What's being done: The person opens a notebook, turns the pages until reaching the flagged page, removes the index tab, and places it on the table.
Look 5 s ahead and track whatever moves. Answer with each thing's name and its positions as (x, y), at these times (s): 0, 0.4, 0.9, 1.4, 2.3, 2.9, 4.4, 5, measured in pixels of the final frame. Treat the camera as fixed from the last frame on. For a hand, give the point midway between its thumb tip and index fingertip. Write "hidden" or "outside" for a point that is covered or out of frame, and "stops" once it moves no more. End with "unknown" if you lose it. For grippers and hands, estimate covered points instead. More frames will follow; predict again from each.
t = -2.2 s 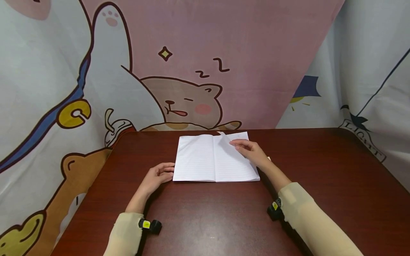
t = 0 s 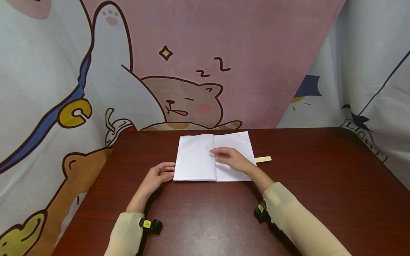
right hand: (217, 156) (216, 158) (216, 159) (224, 150) (240, 142) (245, 141) (252, 143) (254, 145)

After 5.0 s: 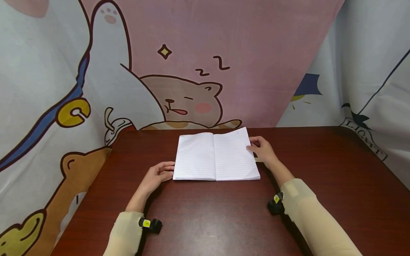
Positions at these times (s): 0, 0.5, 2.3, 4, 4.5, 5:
right hand: (253, 144) (253, 144) (254, 142) (238, 147) (232, 149) (226, 150)

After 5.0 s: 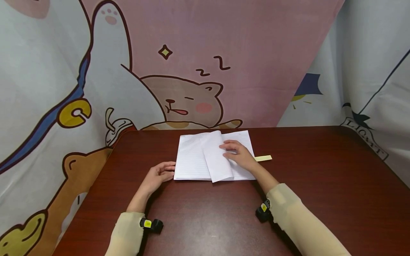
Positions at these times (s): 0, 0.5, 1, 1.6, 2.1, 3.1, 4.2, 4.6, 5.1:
right hand: (227, 150) (221, 152) (216, 153) (214, 157) (214, 157) (235, 146) (253, 142) stops

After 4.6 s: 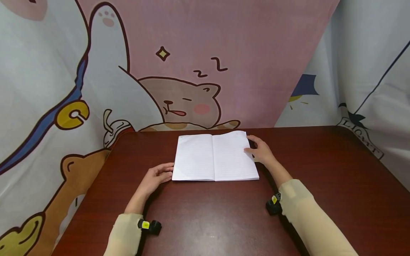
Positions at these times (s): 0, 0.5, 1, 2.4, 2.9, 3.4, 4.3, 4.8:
right hand: (251, 143) (251, 145) (246, 144) (228, 150) (223, 151) (219, 153) (216, 157) (215, 160)

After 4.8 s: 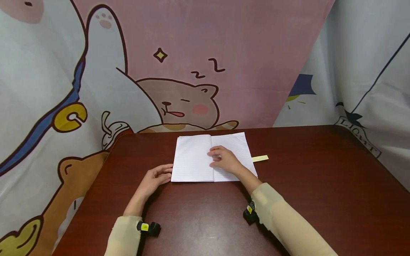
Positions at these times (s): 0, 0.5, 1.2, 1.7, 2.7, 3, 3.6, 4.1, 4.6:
right hand: (214, 160) (213, 161) (213, 160) (216, 156) (239, 145) (244, 143) (251, 145) stops

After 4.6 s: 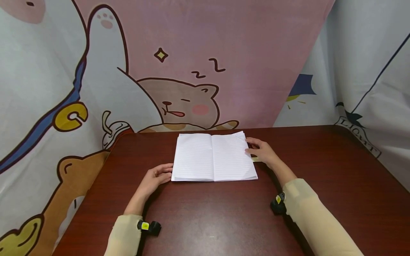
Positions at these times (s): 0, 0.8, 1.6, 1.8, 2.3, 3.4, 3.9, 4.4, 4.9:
right hand: (251, 145) (252, 145) (253, 147) (253, 147) (252, 146) (240, 147) (234, 152) (228, 154) (221, 156)

